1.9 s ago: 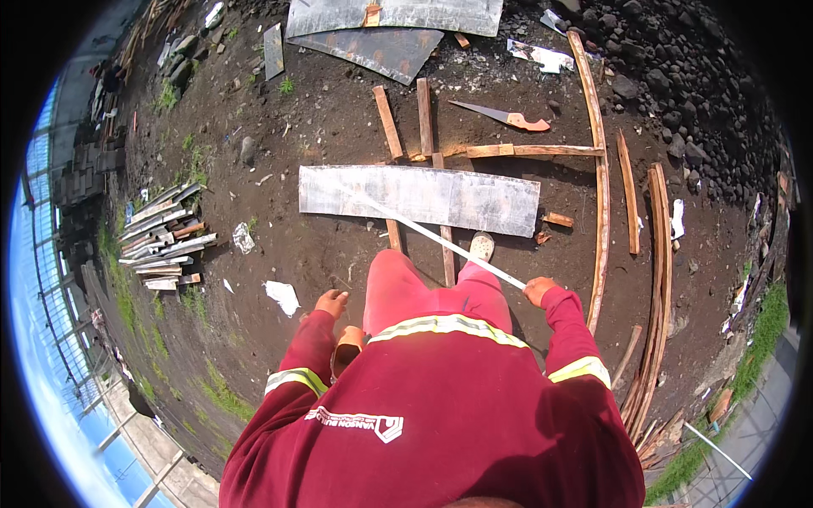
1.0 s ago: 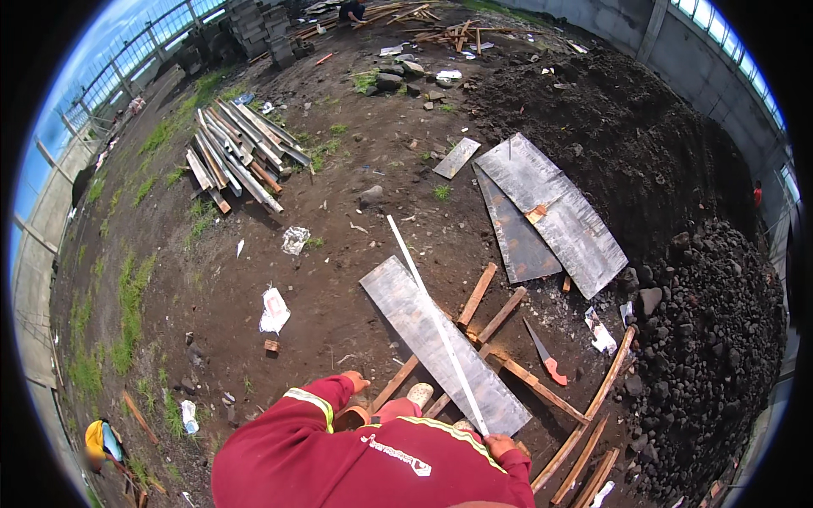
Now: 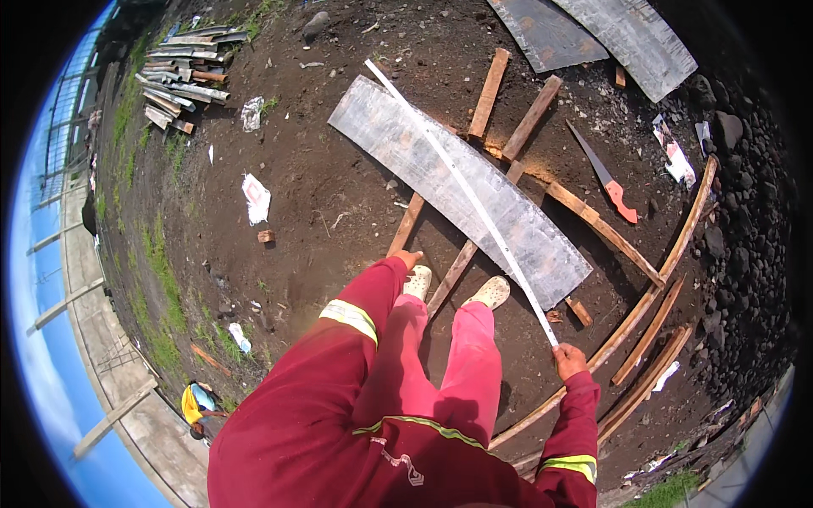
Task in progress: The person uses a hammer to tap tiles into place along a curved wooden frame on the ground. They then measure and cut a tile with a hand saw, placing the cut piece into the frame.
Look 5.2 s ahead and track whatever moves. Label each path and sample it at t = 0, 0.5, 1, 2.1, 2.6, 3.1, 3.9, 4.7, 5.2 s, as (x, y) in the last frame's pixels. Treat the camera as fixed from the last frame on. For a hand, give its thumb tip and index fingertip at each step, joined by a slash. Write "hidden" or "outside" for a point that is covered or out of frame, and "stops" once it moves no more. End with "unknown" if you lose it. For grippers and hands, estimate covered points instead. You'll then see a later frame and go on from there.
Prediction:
tape measure with green case: (480, 211) (459, 225) (498, 160) (490, 156) (491, 193) (484, 198) (461, 162) (495, 171) (531, 188)
long grey rectangular board: (464, 188) (473, 204) (482, 177) (476, 177) stops
left hand: (420, 253)/(415, 261) (442, 215)/(444, 221) (497, 220)/(496, 227) (425, 191)/(426, 195) (434, 195)/(435, 198) (438, 170)/(446, 163) (419, 137)/(424, 138) (404, 127)/(406, 134) (537, 175)/(534, 162)
right hand: (555, 348)/(556, 354) (525, 313)/(524, 317) (563, 283)/(563, 287) (563, 281)/(563, 289) (546, 281)/(547, 285) (554, 292)/(558, 293) (555, 224)/(559, 228) (560, 207)/(563, 208) (567, 211)/(567, 211)

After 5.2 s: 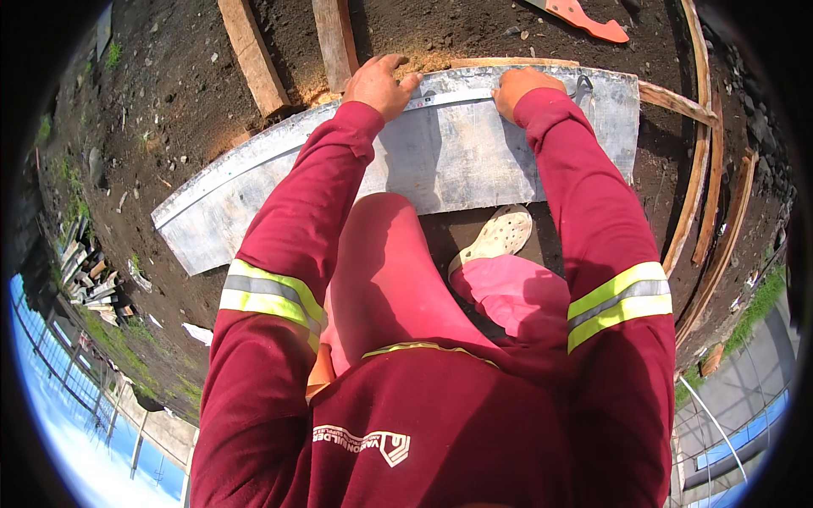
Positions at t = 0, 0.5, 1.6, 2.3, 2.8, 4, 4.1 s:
tape measure with green case: (426, 100) (473, 89) (446, 96) (427, 95) (476, 86) stops
left hand: (417, 74)/(397, 58) (468, 82)/(432, 71) (423, 103)/(410, 69) (384, 100)/(379, 90) (465, 86)/(425, 74) (463, 83)/(421, 81) (463, 84)/(420, 81)
right hand: (514, 92)/(514, 89) (510, 94)/(511, 89) (497, 91)/(511, 86) (501, 86)/(514, 84) stops

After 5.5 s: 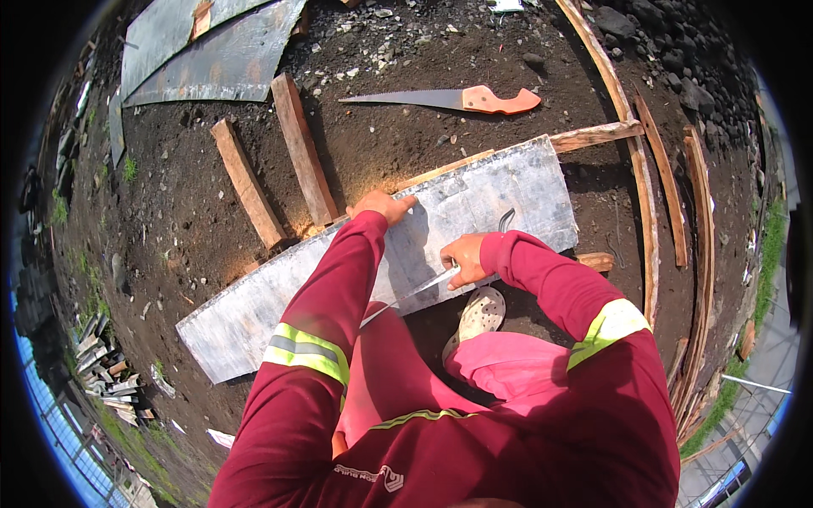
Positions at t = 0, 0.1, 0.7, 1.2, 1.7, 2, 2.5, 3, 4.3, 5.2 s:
tape measure with green case: (432, 282) (466, 287) hidden hidden hidden hidden hidden hidden (539, 359) (539, 359)
hand saw with orange handle: (447, 99) (447, 99) (447, 99) (450, 97) (435, 106) (434, 108) (425, 101) (434, 172) (433, 233) (436, 242)
right hand: (452, 289)/(455, 267) (500, 290)/(501, 268) (550, 334)/(562, 322) (524, 116)/(518, 100) (505, 123)/(500, 101) (492, 146)/(502, 130) (473, 142)/(475, 126) (455, 237)/(464, 237) (454, 288)/(464, 295) (450, 288)/(460, 299)

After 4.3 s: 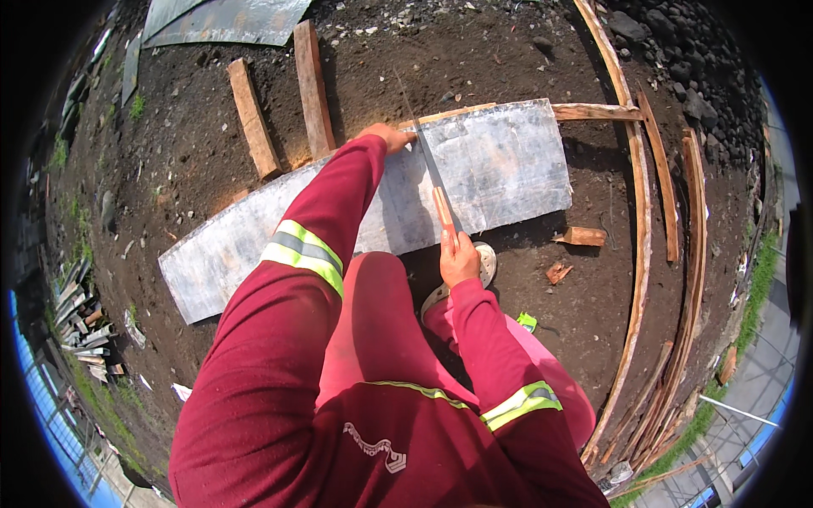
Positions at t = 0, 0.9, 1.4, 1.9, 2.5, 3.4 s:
hand saw with orange handle: (429, 171) (431, 180) (422, 164) (428, 164) (428, 158) (637, 222)
left hand: (417, 135)/(387, 138) (414, 136)/(385, 138) (417, 137)/(396, 141) (410, 126)/(388, 136) (412, 127)/(384, 139) (333, 189)/(331, 181)
right hand: (444, 236)/(453, 247) (440, 234)/(449, 249) (438, 225)/(448, 239) (443, 221)/(452, 235) (442, 213)/(452, 228) (638, 283)/(640, 291)

